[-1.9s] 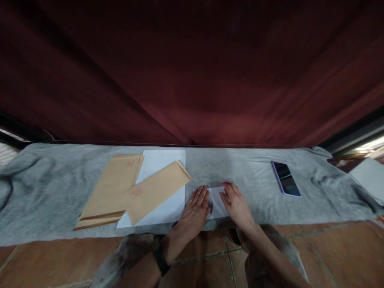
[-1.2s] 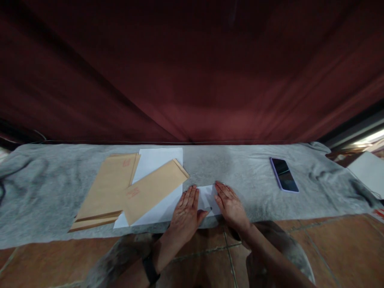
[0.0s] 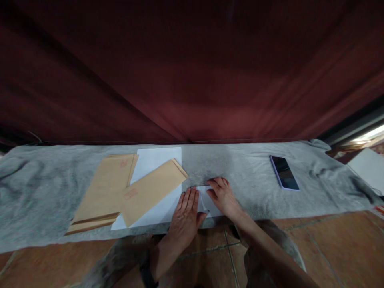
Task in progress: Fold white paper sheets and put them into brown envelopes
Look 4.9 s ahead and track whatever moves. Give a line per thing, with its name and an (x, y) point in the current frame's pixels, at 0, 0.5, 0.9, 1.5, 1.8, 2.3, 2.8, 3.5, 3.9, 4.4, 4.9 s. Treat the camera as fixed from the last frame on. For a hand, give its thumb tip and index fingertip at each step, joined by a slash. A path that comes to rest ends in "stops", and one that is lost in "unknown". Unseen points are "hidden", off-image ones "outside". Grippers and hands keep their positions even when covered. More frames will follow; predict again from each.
folded white paper: (211, 202) (213, 199) (213, 198) (213, 198) (213, 198) (213, 198) (216, 198) (218, 187) (211, 184) (213, 207) (211, 201)
left hand: (203, 212)/(199, 193) (206, 214)/(203, 194) (209, 222)/(203, 198) (202, 230)/(198, 207) (206, 209)/(208, 191) (206, 202)/(207, 185) (207, 200)/(207, 185) (210, 195)/(212, 183) (206, 187)/(210, 186) (210, 200)/(207, 204) (217, 203)/(217, 188)
right hand: (209, 190)/(206, 185) (213, 184)/(209, 181) (202, 195)/(198, 182) (202, 195)/(200, 180) (207, 194)/(201, 181) (217, 197)/(213, 184) (231, 195)/(226, 188) (236, 184)/(238, 188) (203, 210)/(200, 210) (221, 186)/(219, 186) (221, 186)/(218, 185)

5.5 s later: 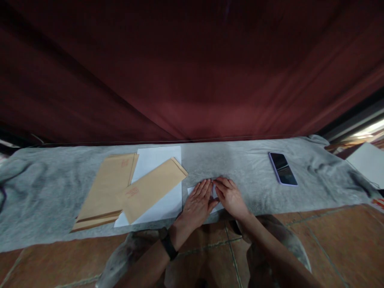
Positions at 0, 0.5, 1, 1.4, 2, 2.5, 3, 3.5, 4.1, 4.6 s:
folded white paper: (211, 198) (210, 198) (208, 199) (202, 181) (196, 167) (206, 170) (210, 168) (212, 166) (212, 173) (212, 176)
brown envelope: (153, 189) (153, 189) (153, 189) (153, 189) (153, 189) (153, 189) (155, 187) (163, 182) (167, 182) (170, 183)
left hand: (217, 203)/(213, 185) (201, 196)/(201, 185) (200, 194)/(201, 189) (192, 180)/(190, 182) (196, 180)/(192, 173) (191, 175)/(187, 168) (172, 189)/(163, 164) (179, 190)/(174, 160) (184, 193)/(181, 163) (184, 195)/(184, 165)
right hand: (217, 189)/(211, 183) (223, 187)/(219, 181) (221, 185)/(219, 182) (227, 172)/(222, 174) (210, 181)/(209, 183) (218, 176)/(216, 174) (221, 173)/(220, 172) (224, 170)/(222, 168) (224, 174)/(222, 173) (221, 176)/(219, 177)

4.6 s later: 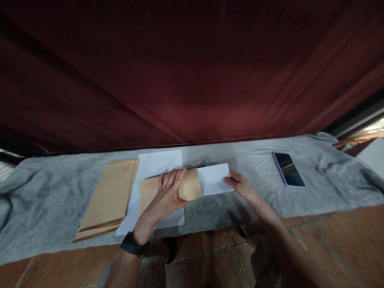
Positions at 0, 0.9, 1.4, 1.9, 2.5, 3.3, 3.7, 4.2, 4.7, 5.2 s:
brown envelope: (171, 189) (176, 190) (181, 190) (185, 189) (187, 189) (188, 190) (186, 190) (185, 191) stops
left hand: (186, 200)/(185, 169) (190, 202)/(191, 171) (192, 202)/(196, 172) (194, 201)/(198, 172) (196, 200)/(199, 172) (196, 201)/(200, 173) (194, 203)/(201, 179) (194, 203)/(201, 179) (194, 205)/(201, 184) (196, 209)/(208, 196)
right hand: (224, 180)/(222, 181) (220, 179)/(219, 184) (212, 185)/(210, 188) (212, 190)/(208, 192) (212, 188)/(208, 193) (213, 190)/(210, 194) (213, 189)/(211, 191) (214, 190)/(211, 191) (215, 178)/(212, 175) (210, 180)/(209, 178)

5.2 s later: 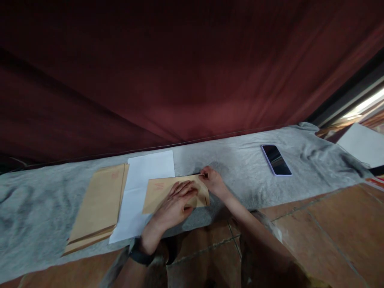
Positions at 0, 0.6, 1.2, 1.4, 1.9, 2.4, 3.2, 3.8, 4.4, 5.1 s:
brown envelope: (176, 194) (198, 170) (199, 172) stops
left hand: (189, 208)/(200, 193) (185, 188)/(189, 178) (199, 206)/(202, 194) (198, 203)/(201, 195) (196, 197)/(199, 194) (195, 200)/(202, 195) (209, 211)/(211, 196) (207, 219)/(199, 201) (206, 215)/(201, 200) (194, 210)/(196, 202)
right hand: (201, 178)/(200, 176) (221, 179)/(223, 178) (216, 193)/(213, 191) (216, 197)/(213, 192) (215, 193)/(213, 193) (215, 191)/(215, 193) (206, 207)/(201, 194) (214, 213)/(211, 196) (213, 213)/(208, 197) (216, 209)/(211, 196)

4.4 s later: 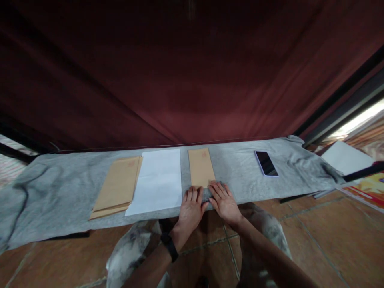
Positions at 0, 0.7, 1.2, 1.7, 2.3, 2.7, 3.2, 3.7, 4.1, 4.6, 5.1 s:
brown envelope: (201, 166) (201, 168) (202, 168) (201, 166) (216, 162) (215, 167) (215, 167) (227, 163) (229, 165) stops
left hand: (205, 202)/(202, 189) (195, 196)/(198, 191) (196, 187)/(193, 183) (203, 184)/(201, 185) (209, 181)/(206, 182) (214, 183)/(208, 179) (213, 184)/(208, 178) (226, 181)/(221, 174) (228, 182)/(224, 175) (225, 184)/(222, 173) (214, 183)/(213, 173)
right hand: (211, 199)/(208, 187) (214, 196)/(210, 186) (213, 195)/(209, 186) (212, 192)/(210, 181) (221, 181)/(219, 187) (217, 183)/(216, 187) (226, 180)/(228, 183) (240, 176)/(241, 180) (243, 177)/(244, 177) (242, 181)/(245, 179) (243, 179)/(247, 176)

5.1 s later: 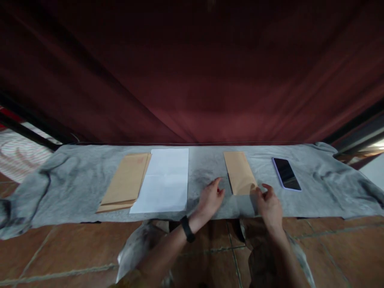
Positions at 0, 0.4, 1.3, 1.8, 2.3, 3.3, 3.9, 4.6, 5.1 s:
white paper sheet: (165, 178) (165, 178) (165, 179) (165, 179) (177, 175) (193, 181) (191, 181) (190, 176) (199, 178)
left hand: (222, 190)/(222, 179) (174, 183)/(165, 171) (177, 185)/(167, 173) (177, 186)/(169, 173) (163, 170)/(153, 163) (178, 178)/(172, 165) (176, 179)/(171, 166) (172, 173)/(172, 167) (177, 189)/(182, 180)
right hand: (257, 189)/(261, 186) (233, 183)/(232, 177) (189, 183)/(186, 178) (185, 181)/(184, 182) (198, 171)/(197, 170) (213, 174)/(213, 170) (216, 179)/(211, 178) (215, 178)/(212, 181) (223, 180)/(219, 180)

